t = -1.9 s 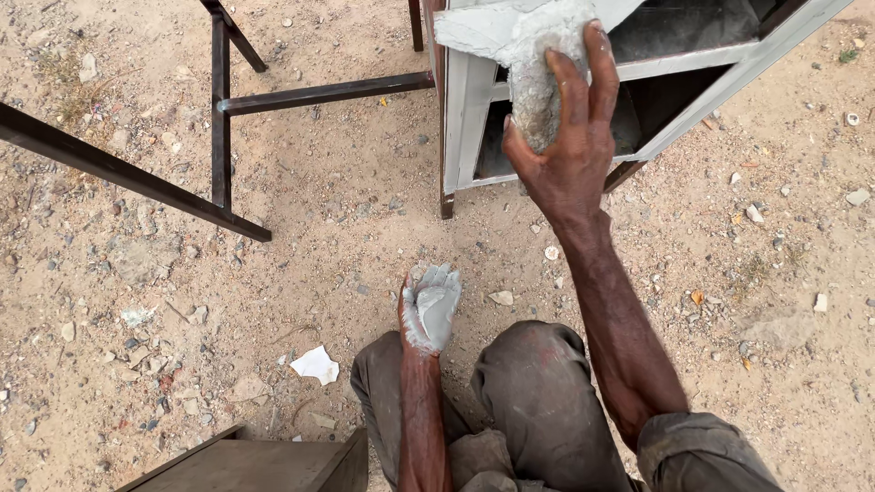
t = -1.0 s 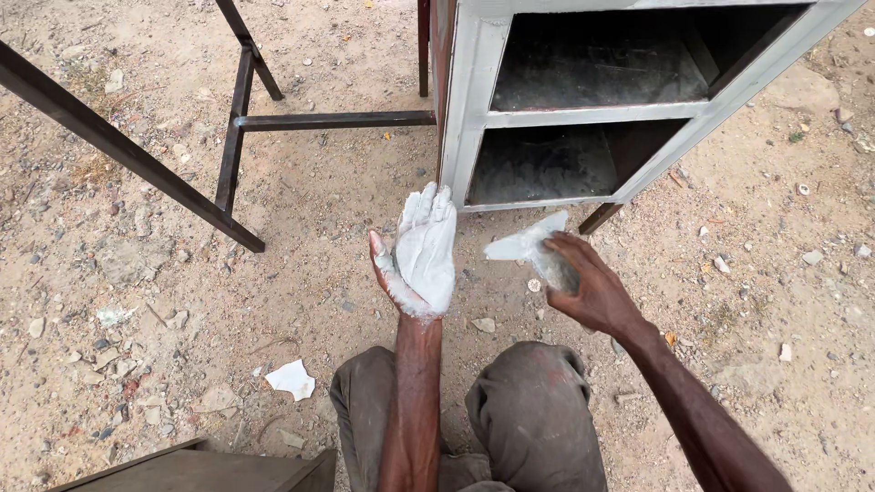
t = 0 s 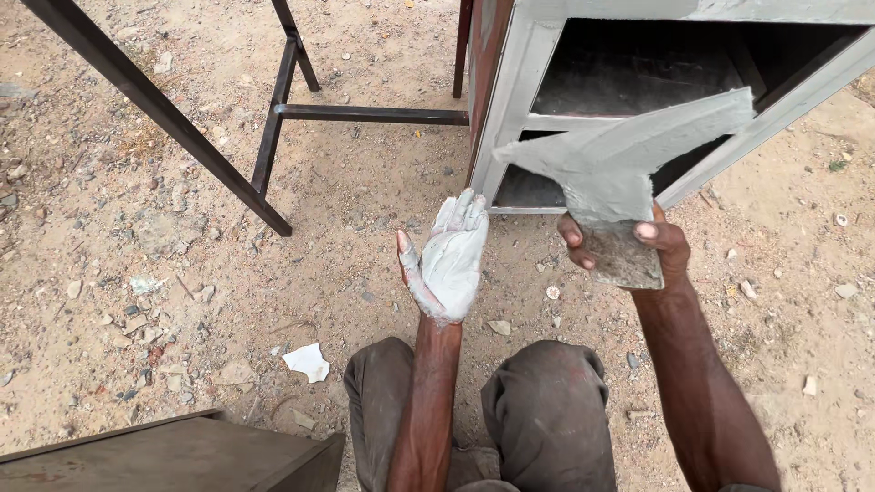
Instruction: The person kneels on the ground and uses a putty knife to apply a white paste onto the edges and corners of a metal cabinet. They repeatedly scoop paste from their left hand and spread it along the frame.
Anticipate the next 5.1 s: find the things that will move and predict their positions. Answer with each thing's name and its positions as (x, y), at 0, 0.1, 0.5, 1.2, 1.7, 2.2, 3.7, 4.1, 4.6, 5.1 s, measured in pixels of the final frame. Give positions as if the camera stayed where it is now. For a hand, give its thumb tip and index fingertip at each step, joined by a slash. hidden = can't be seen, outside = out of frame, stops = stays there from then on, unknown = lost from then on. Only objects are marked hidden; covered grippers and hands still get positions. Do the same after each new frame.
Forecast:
paste-covered wide putty knife: (610, 184) (582, 238) (534, 275) (666, 95) (669, 98) (671, 61) (761, 93) (767, 76) (762, 97) (741, 59)
left hand: (401, 234)/(454, 201) (413, 225)/(479, 191) (494, 203)/(513, 204) (437, 261)/(464, 261) (442, 273)/(467, 276) (440, 277)/(465, 280) (439, 279)/(464, 283) (434, 284)/(458, 289) (443, 290)/(466, 297) (438, 294)/(463, 299)
right hand: (628, 234)/(590, 174) (627, 262)/(571, 229) (553, 320)/(542, 275) (624, 143)/(687, 97) (621, 145)/(679, 100) (629, 118)/(691, 67) (702, 135)/(779, 108) (710, 112)/(794, 83) (709, 130)/(784, 101) (687, 110)/(764, 73)

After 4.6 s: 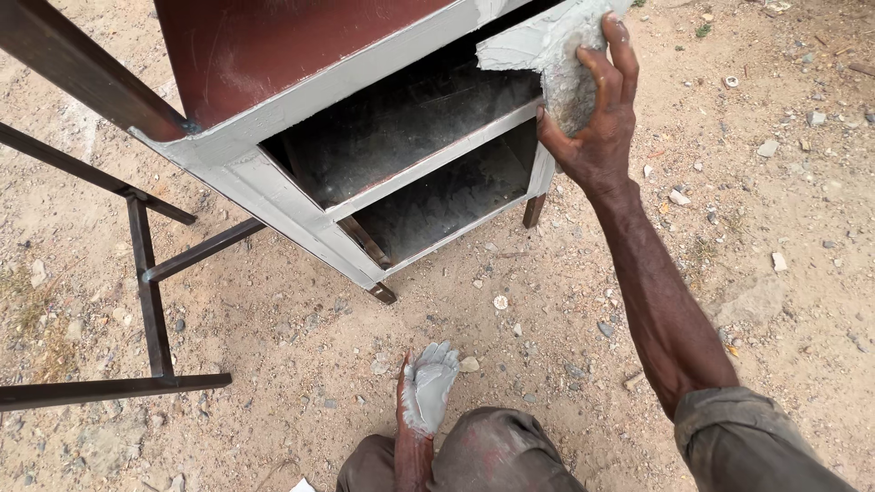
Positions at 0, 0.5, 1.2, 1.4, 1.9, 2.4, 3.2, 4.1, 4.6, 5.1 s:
paste-covered wide putty knife: (570, 52) (522, 37) (527, 40) (521, 38) (533, 34) (553, 57) (567, 155) (517, 276) (417, 217) (399, 146)
left hand: (406, 356)/(435, 344) (403, 363)/(433, 348) (405, 362)/(436, 347) (409, 364)/(439, 350) (410, 359)/(438, 345) (415, 350)/(444, 337) (398, 309)/(423, 277) (373, 332)/(415, 283) (354, 358)/(396, 306) (365, 361)/(406, 317)
right hand: (545, 101)/(589, 50) (508, 101)/(546, 44) (512, 103)/(548, 45) (511, 110)/(542, 49) (520, 98)/(553, 37) (530, 120)/(565, 62) (571, 207)/(568, 145) (542, 300)/(508, 277) (468, 254)/(444, 216) (451, 181)/(418, 138)

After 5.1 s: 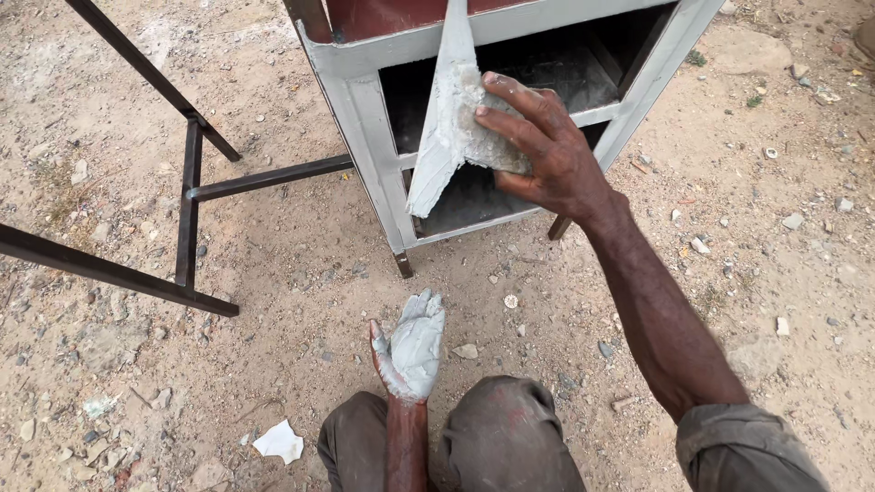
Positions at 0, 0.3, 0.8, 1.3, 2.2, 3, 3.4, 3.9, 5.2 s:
paste-covered wide putty knife: (462, 126) (693, 74) (528, 294) (489, 313) (475, 304) (477, 337) (501, 288) (450, 185) (450, 180)
left hand: (369, 323)/(414, 294) (377, 305)/(423, 279) (372, 289)/(428, 251) (404, 263)/(458, 243) (350, 270)/(398, 253) (405, 286)/(431, 278) (359, 310)/(398, 297) (364, 347)/(402, 330) (372, 352)/(408, 337)
right hand: (497, 170)/(484, 120) (678, 111)/(706, 64) (544, 308)/(515, 290) (509, 311)/(482, 304) (504, 319)/(465, 309) (500, 379)/(481, 331) (508, 315)/(499, 286) (435, 221)/(456, 190) (436, 217)/(458, 187)

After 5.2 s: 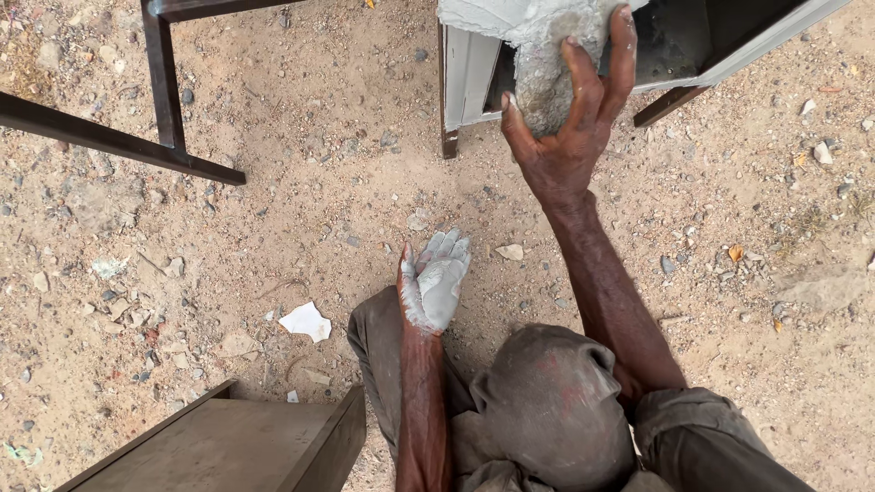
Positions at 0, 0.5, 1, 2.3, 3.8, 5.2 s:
paste-covered wide putty knife: (551, 37) (557, 52) (551, 21) (562, 28) (612, 189) (605, 109)
left hand: (403, 250)/(441, 233) (408, 248)/(445, 232) (413, 250)/(446, 235) (420, 254)/(454, 240) (421, 206)/(482, 175) (403, 219)/(448, 173)
right hand: (512, 95)/(567, 53) (509, 107)/(561, 65) (509, 84)/(566, 38) (521, 89)/(579, 47) (633, 227)/(593, 176) (659, 180)/(623, 113)

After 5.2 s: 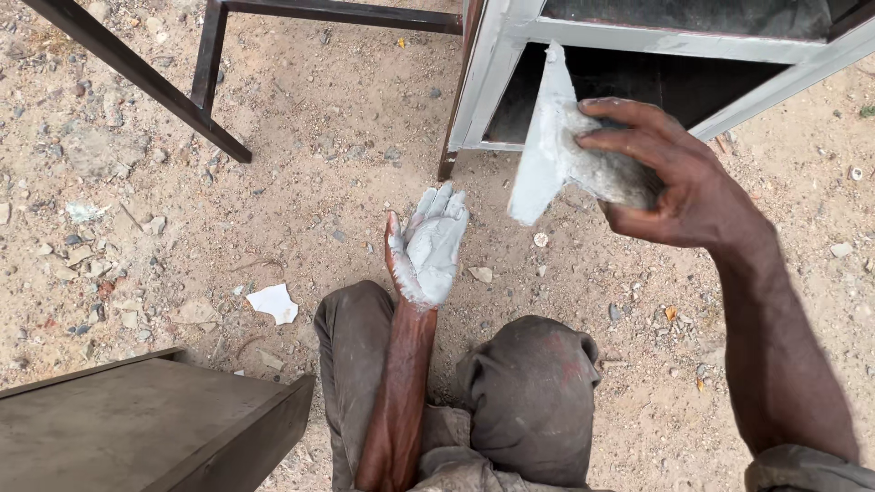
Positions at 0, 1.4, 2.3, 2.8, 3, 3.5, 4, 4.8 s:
paste-covered wide putty knife: (567, 148) (641, 109) (641, 95) (640, 111) (638, 96) (616, 133) (700, 112) (704, 97)
left hand: (387, 215)/(434, 188) (417, 245)/(443, 249) (418, 246)/(446, 253) (425, 247)/(452, 251) (425, 247)/(452, 252) (431, 243)/(459, 250) (422, 248)/(449, 255) (429, 251)/(455, 258)
right hand: (602, 212)/(580, 152) (601, 144)/(655, 113) (603, 136)/(660, 96) (598, 154)/(654, 116) (596, 136)/(654, 100) (587, 174)/(632, 135) (656, 136)/(723, 117) (655, 127)/(725, 103)

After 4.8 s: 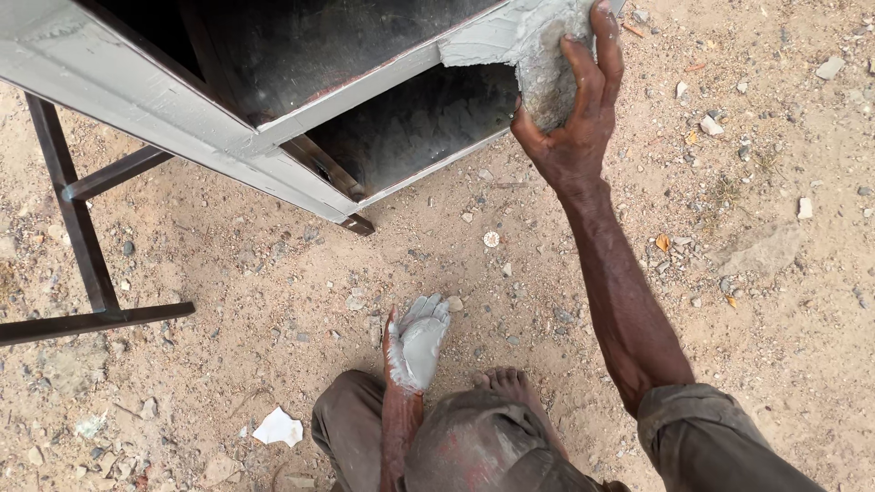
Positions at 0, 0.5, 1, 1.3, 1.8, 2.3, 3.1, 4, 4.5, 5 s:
paste-covered wide putty knife: (550, 44) (556, 77) (510, 55) (530, 102) (477, 78) (533, 194) (513, 241) (426, 141) (581, 169) (523, 260)
left hand: (391, 311)/(425, 297) (394, 305)/(427, 293) (393, 310)/(427, 297) (400, 305)/(433, 292) (397, 310)/(429, 296) (371, 274)/(407, 236) (351, 293)/(396, 242) (364, 318)/(407, 280) (385, 266)/(438, 226) (361, 282)/(419, 236)
right hand: (524, 93)/(569, 45) (525, 124)/(565, 81) (495, 107)/(523, 62) (504, 148)/(533, 99) (463, 128)/(487, 81) (548, 229)/(523, 189) (532, 282)/(502, 252) (464, 176)/(444, 136) (595, 221)/(571, 178) (543, 287)/(522, 246)

